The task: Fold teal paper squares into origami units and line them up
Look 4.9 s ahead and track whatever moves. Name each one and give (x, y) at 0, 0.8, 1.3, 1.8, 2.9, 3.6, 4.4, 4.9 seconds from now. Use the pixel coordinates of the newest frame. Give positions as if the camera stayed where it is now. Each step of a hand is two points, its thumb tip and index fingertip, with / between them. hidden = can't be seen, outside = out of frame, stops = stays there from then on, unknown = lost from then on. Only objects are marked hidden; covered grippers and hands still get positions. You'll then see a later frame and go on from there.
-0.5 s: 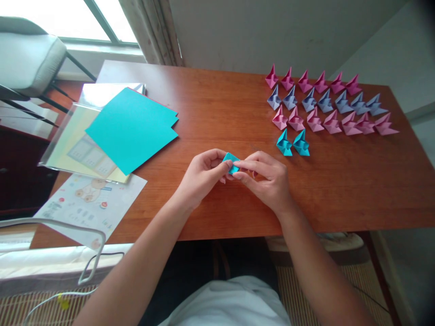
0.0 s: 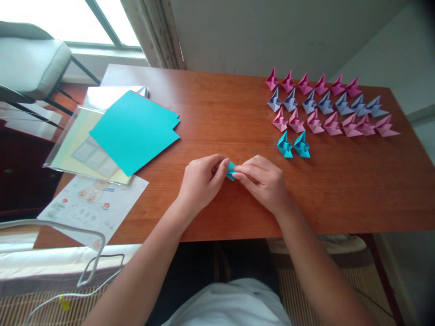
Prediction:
teal origami paper boat: (231, 170) (224, 173) (224, 174) (224, 173) (221, 170) (220, 165) (219, 169) (223, 167)
left hand: (230, 161)/(230, 171) (219, 179)/(221, 181) (220, 171)/(218, 178) (217, 171)/(217, 171) (216, 170)/(217, 170) (221, 170)/(216, 167) (224, 173)/(218, 169) (219, 166)/(218, 165)
right hand: (234, 176)/(232, 175) (226, 183)/(226, 183) (226, 171)/(228, 175) (225, 167)/(230, 170) (226, 170)/(228, 173) (220, 167)/(225, 161) (219, 169)/(222, 167) (224, 163)/(229, 164)

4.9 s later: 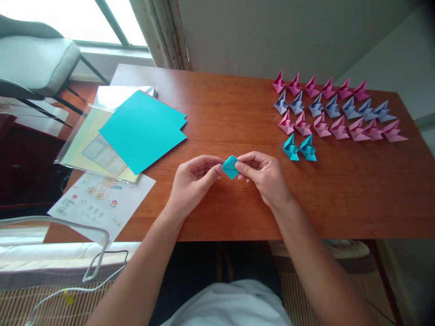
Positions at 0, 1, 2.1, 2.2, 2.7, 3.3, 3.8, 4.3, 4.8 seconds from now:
left hand: (227, 167)/(226, 165) (229, 169)/(222, 168) (233, 173)/(229, 166) (231, 172)/(227, 167) (234, 175)/(228, 171) (229, 167)/(223, 168) stops
right hand: (232, 164)/(236, 165) (228, 166)/(229, 165) (233, 164)/(234, 170) (230, 166)/(232, 169) (230, 171)/(230, 175) (226, 170)/(228, 171) (226, 170)/(228, 172) (227, 169)/(228, 172) (225, 170)/(229, 166)

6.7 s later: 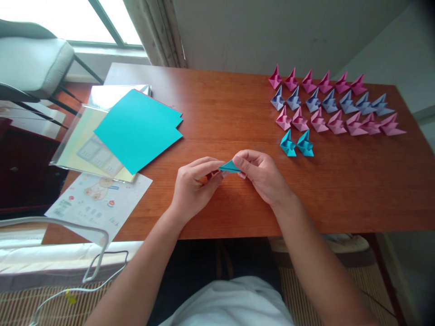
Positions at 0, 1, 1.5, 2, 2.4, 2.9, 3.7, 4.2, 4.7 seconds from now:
teal origami paper boat: (230, 167) (225, 161) (227, 160) (223, 159) (221, 166) (222, 164) (226, 169) (221, 162) (217, 161)
left hand: (226, 172)/(231, 171) (219, 166)/(224, 162) (223, 167)/(227, 160) (226, 168)/(225, 162) (222, 163)/(219, 162) (226, 168)/(220, 161) (225, 174)/(228, 176) (223, 165)/(224, 166) (226, 163)/(221, 165)
right hand: (233, 159)/(234, 170) (232, 159)/(228, 168) (228, 163)/(229, 159) (227, 164)/(225, 161) (226, 169)/(218, 164) (227, 164)/(229, 167) (233, 165)/(234, 173) (229, 163)/(229, 166) (227, 167)/(219, 166)

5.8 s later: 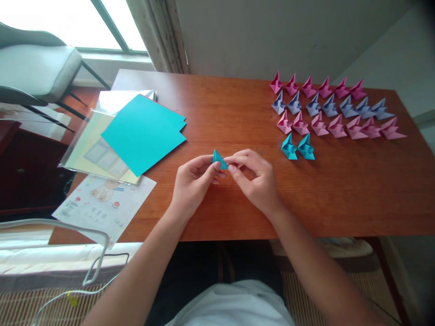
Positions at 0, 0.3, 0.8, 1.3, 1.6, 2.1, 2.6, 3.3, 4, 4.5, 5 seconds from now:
teal origami paper boat: (219, 160) (220, 160) (221, 161) (226, 167) (229, 169) (229, 172) (228, 168) (225, 165) (222, 165) (229, 170) (228, 174)
left hand: (226, 165)/(224, 161) (224, 163)/(224, 163) (227, 167)/(225, 166) (230, 171)/(230, 172) (232, 174)/(231, 175) (233, 175)/(231, 179) (232, 172)/(230, 175) (231, 168)/(227, 173) (225, 168)/(222, 178) (237, 172)/(228, 183) (232, 165)/(226, 179)
right hand: (231, 166)/(224, 163) (229, 164)/(229, 169) (225, 169)/(225, 167) (228, 164)/(229, 165) (227, 166)/(226, 168) (229, 164)/(229, 167) (233, 157)/(232, 167) (228, 167)/(232, 177) (225, 172)/(228, 184) (228, 169)/(236, 180) (227, 179)/(235, 187)

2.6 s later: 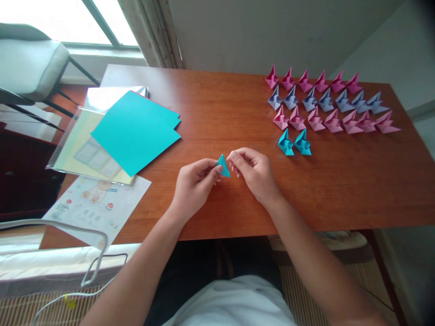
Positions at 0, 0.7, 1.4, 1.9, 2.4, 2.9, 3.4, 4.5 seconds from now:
left hand: (228, 169)/(226, 173) (227, 166)/(223, 171) (221, 166)/(218, 176) (233, 169)/(224, 181) (227, 163)/(221, 177) (229, 170)/(214, 182) (223, 165)/(217, 177) (215, 164)/(219, 163)
right hand: (228, 154)/(228, 164) (224, 164)/(228, 174) (220, 170)/(224, 182) (224, 166)/(232, 178) (223, 176)/(231, 185) (226, 165)/(231, 176) (227, 161)/(233, 174) (226, 163)/(224, 165)

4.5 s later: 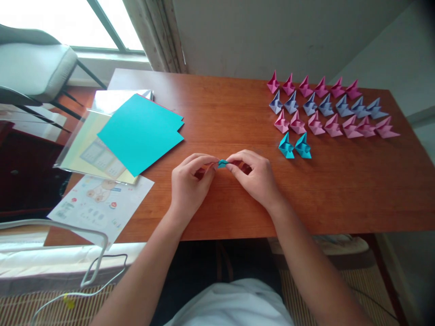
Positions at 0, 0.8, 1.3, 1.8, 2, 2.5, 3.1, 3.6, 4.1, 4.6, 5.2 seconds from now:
teal origami paper boat: (222, 164) (224, 164) (226, 156) (224, 155) (225, 157) (222, 160) (221, 158) (220, 158) (279, 143) (329, 151) (326, 150)
left hand: (217, 166)/(221, 164) (216, 164)/(217, 164) (209, 159)/(207, 157) (207, 157)/(204, 155) (211, 161)/(210, 157) (210, 162)/(212, 159) (207, 161)/(207, 156) (204, 159)/(205, 154) (206, 159)/(205, 155) stops
right hand: (228, 165)/(226, 166) (231, 164)/(226, 167) (245, 151)/(244, 155) (246, 152)/(245, 156) (242, 153)/(241, 158) (237, 159)/(234, 161) (240, 160)/(235, 153) (238, 158)/(234, 157) (298, 156)/(293, 159) (342, 163)/(338, 162) (334, 163)/(331, 165)

